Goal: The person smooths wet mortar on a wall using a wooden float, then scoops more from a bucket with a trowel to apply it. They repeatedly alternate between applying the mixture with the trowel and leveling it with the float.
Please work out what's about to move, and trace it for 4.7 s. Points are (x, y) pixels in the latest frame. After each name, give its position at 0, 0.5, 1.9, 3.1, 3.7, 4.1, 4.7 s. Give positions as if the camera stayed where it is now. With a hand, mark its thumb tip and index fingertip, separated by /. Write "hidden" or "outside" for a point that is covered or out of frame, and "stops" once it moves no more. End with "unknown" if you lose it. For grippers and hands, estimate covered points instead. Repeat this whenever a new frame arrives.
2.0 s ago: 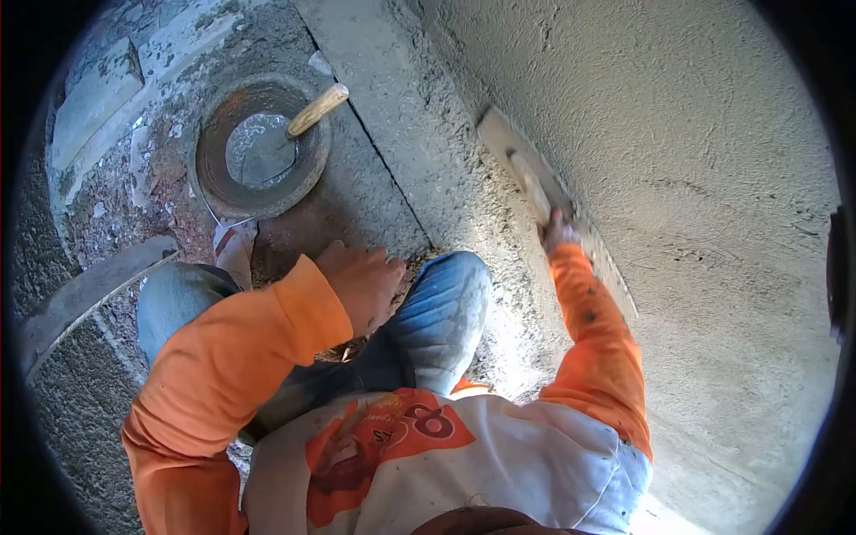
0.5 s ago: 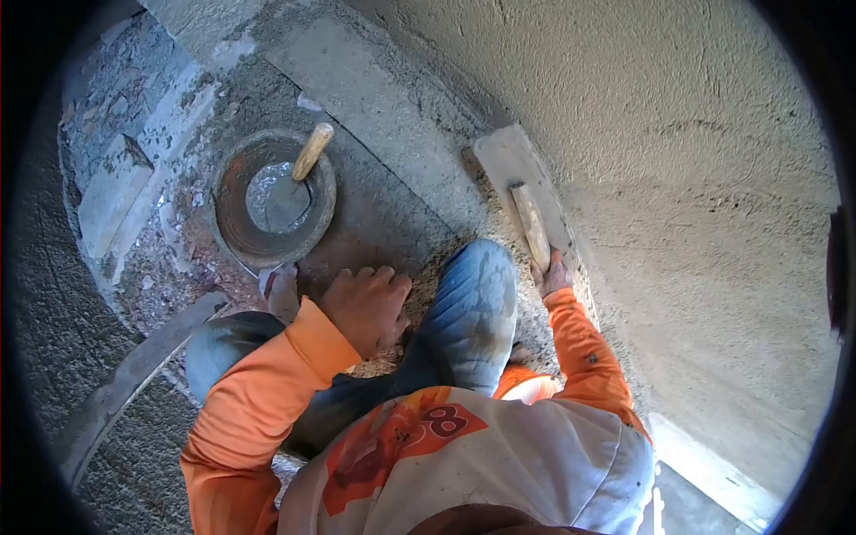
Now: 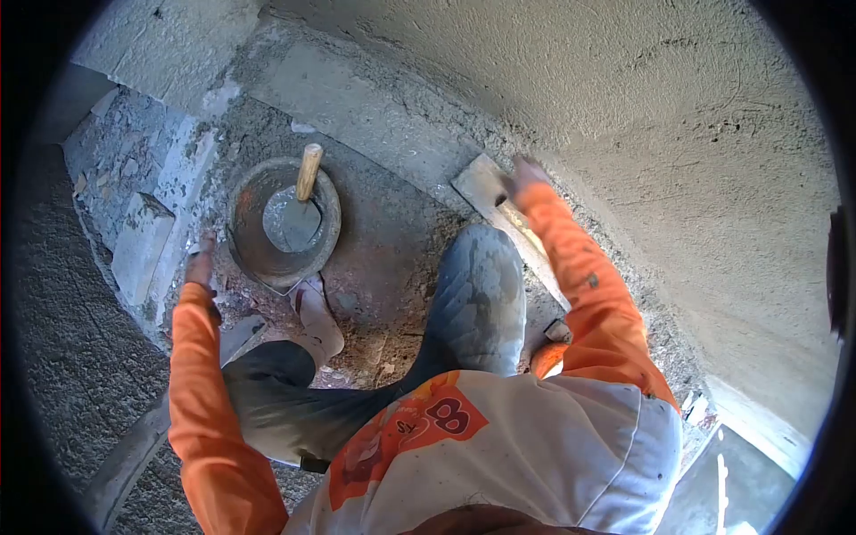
long wooden float: (514, 227) (514, 227) (748, 148) (661, 107) (591, 81) (699, 92) (616, 193)
gray mortar bucket: (284, 222) (300, 201) (283, 221) stops
wooden-handled metal trowel: (304, 198) (324, 187) (307, 208) stops
left hand: (209, 233)/(205, 251) (249, 211)/(247, 226) (410, 299)/(394, 266) (414, 292)/(401, 257) (400, 289)/(391, 254) (401, 303)/(393, 265) (393, 329)/(383, 292)
right hand: (499, 188)/(505, 175) (334, 186)/(336, 169) (801, 166)/(794, 169) (643, 108)/(675, 117) (565, 95)/(607, 98) (677, 71)/(711, 70) (606, 211)/(623, 194)

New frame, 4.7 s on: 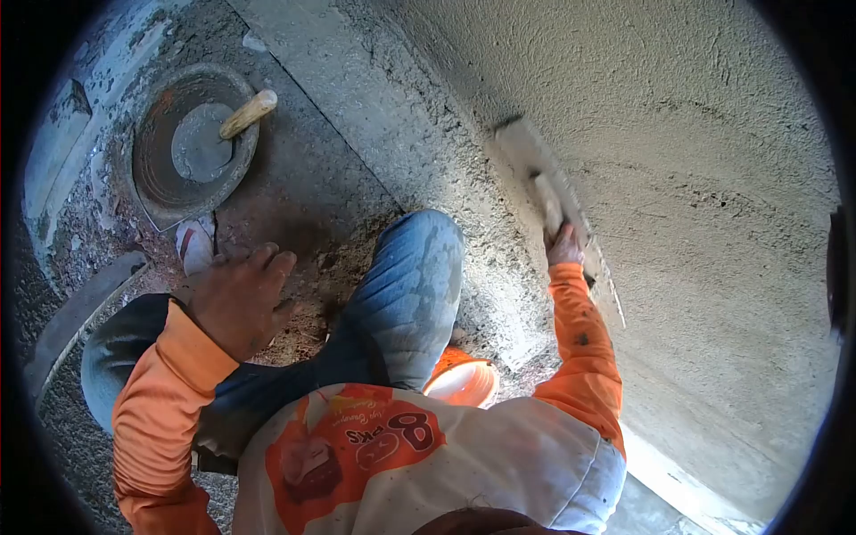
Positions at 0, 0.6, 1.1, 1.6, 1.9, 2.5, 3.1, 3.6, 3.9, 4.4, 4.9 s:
long wooden float: (559, 214) (547, 153) (498, 101) outside (785, 92) (595, 45) (639, 288) (667, 157) outside (588, 235) (578, 237)
gray mortar bucket: (194, 143) (194, 143) (194, 143) (194, 143) (194, 143) (194, 143) (194, 143) (193, 140) (198, 135) (154, 109) (164, 105)
wooden-handled metal trowel: (223, 132) (223, 132) (223, 132) (223, 132) (223, 132) (223, 132) (223, 132) (223, 132) (223, 132) (223, 132) (200, 105)
left hand: (290, 310)/(286, 257) (299, 317)/(295, 262) (297, 323)/(291, 269) (278, 319)/(268, 266) (281, 304)/(273, 243) (300, 275)/(297, 214) (122, 121)/(131, 140) (145, 120)/(147, 124) (149, 120)/(152, 123) (105, 116)/(105, 123) (127, 93)/(128, 93)
right hand: (543, 228)/(566, 217) (528, 172)/(556, 164) (493, 115)/(502, 111) outside/(534, 6) unknown

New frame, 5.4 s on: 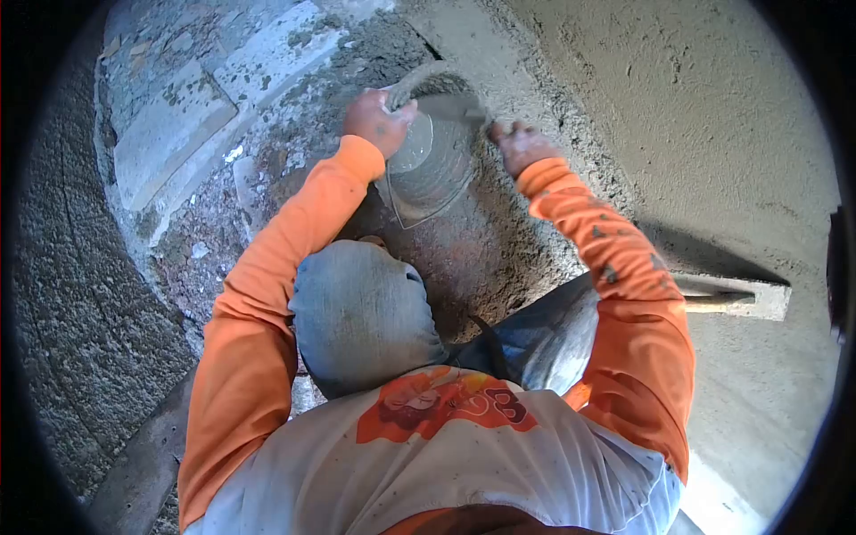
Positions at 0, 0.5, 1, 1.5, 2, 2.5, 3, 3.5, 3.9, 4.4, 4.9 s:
gray mortar bucket: (428, 144) (435, 141) (405, 125) (402, 118) (438, 131) (405, 116) (426, 125) (411, 118) (415, 122) (408, 130) (403, 121)
wooden-handled metal trowel: (479, 120) (461, 149) (462, 144) (572, 80) (478, 123) (455, 169) (512, 128) (451, 171) (666, 177) (417, 167) (689, 153)
left hand: (415, 105)/(400, 101) (417, 102)/(399, 95) (366, 90)/(337, 95) (343, 93)/(317, 103) (412, 93)/(394, 90) (355, 65)/(340, 88) (408, 71)/(373, 80) (351, 58)/(342, 81) (365, 62)/(354, 85) (359, 72)/(349, 95) (342, 64)/(330, 84)
right hand: (502, 146)/(499, 134) (479, 168)/(483, 161) (493, 182)/(504, 172) (586, 135)/(582, 139) (503, 147)/(506, 138) (520, 184)/(514, 181) (546, 158)/(551, 149) (500, 193)/(496, 178) (652, 207)/(647, 200) (454, 174)/(455, 165) (671, 171)/(657, 170)

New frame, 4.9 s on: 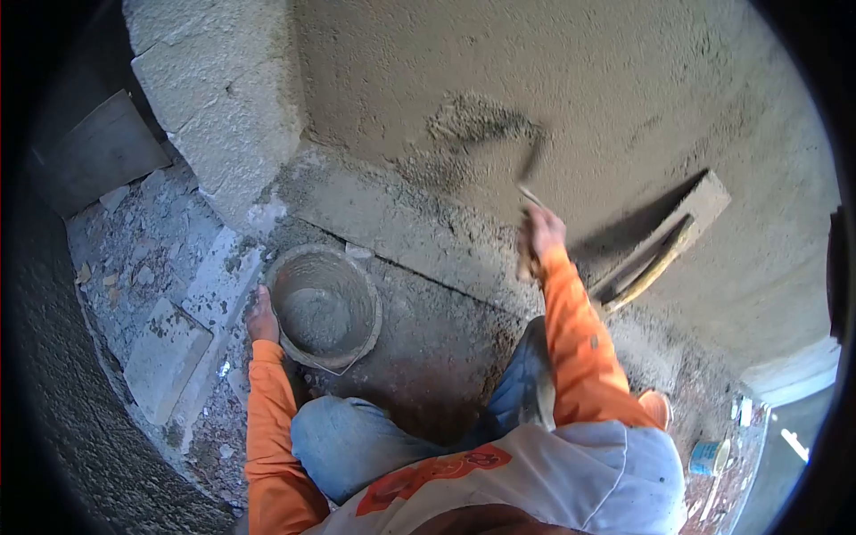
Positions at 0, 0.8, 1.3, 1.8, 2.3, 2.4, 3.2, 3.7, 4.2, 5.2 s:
long wooden float: (658, 250) (653, 246) (664, 145) (568, 135) (648, 90) (605, 91) (536, 102) (588, 84) (478, 168) (558, 217)
gray mortar bucket: (321, 306) (263, 285) stops
wooden-handled metal trowel: (527, 181) (279, 264) stops
left hand: (262, 285)/(264, 299) (229, 311)/(232, 317) (215, 319)/(202, 345) (456, 351)/(446, 330) (430, 354)/(415, 324) (440, 347)/(424, 320) (453, 356)/(437, 327) (440, 371)/(425, 341) (451, 361)/(437, 331) (455, 366)/(440, 335)
right hand: (517, 211)/(509, 218) (645, 247)/(671, 264) (672, 149)/(678, 159) (555, 138)/(578, 144) (669, 13)/(676, 20) (619, 41)/(634, 45) (503, 46)/(523, 43) (579, 81)/(606, 70) (472, 179)/(475, 163) (551, 237)/(560, 223)

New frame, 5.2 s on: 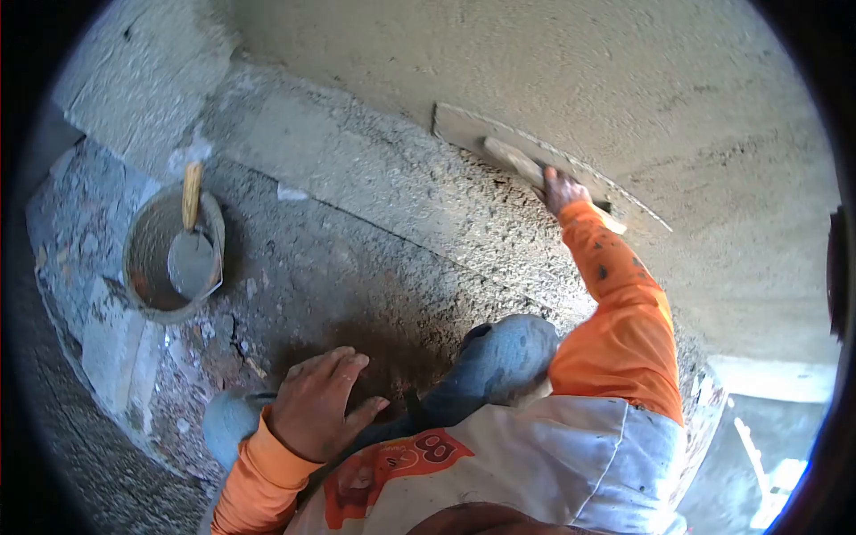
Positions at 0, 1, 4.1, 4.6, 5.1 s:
long wooden float: (548, 166) (616, 85) hidden (572, 162) (760, 167)
left hand: (381, 406)/(361, 361) (380, 381)/(364, 340) unknown
right hand: (535, 189)/(550, 172) outside/(672, 9) unknown

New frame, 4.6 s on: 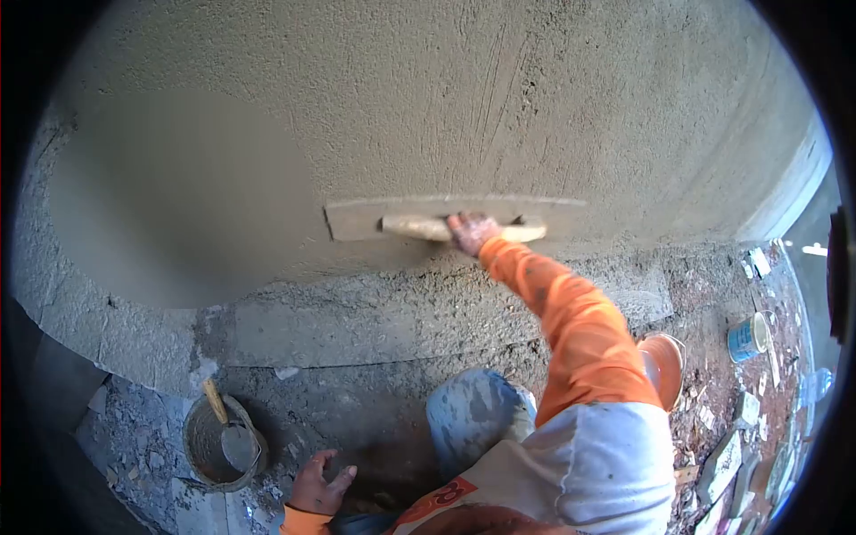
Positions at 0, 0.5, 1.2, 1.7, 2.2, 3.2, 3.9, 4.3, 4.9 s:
long wooden float: (455, 221) (585, 64) (435, 318) hidden hidden (212, 365) stops
wooden-handled metal trowel: (226, 424) (226, 424) (226, 424) (226, 424) (265, 424) hidden hidden hidden hidden
left hand: (353, 472)/(332, 456) (354, 459)/(336, 442) (191, 493)/(191, 502) (213, 471)/(216, 480) (203, 465)/(195, 461) unknown
right hand: (449, 241)/(453, 216) outside (434, 340)/(431, 320) (224, 391)/(207, 371) (255, 415)/(256, 408) unknown

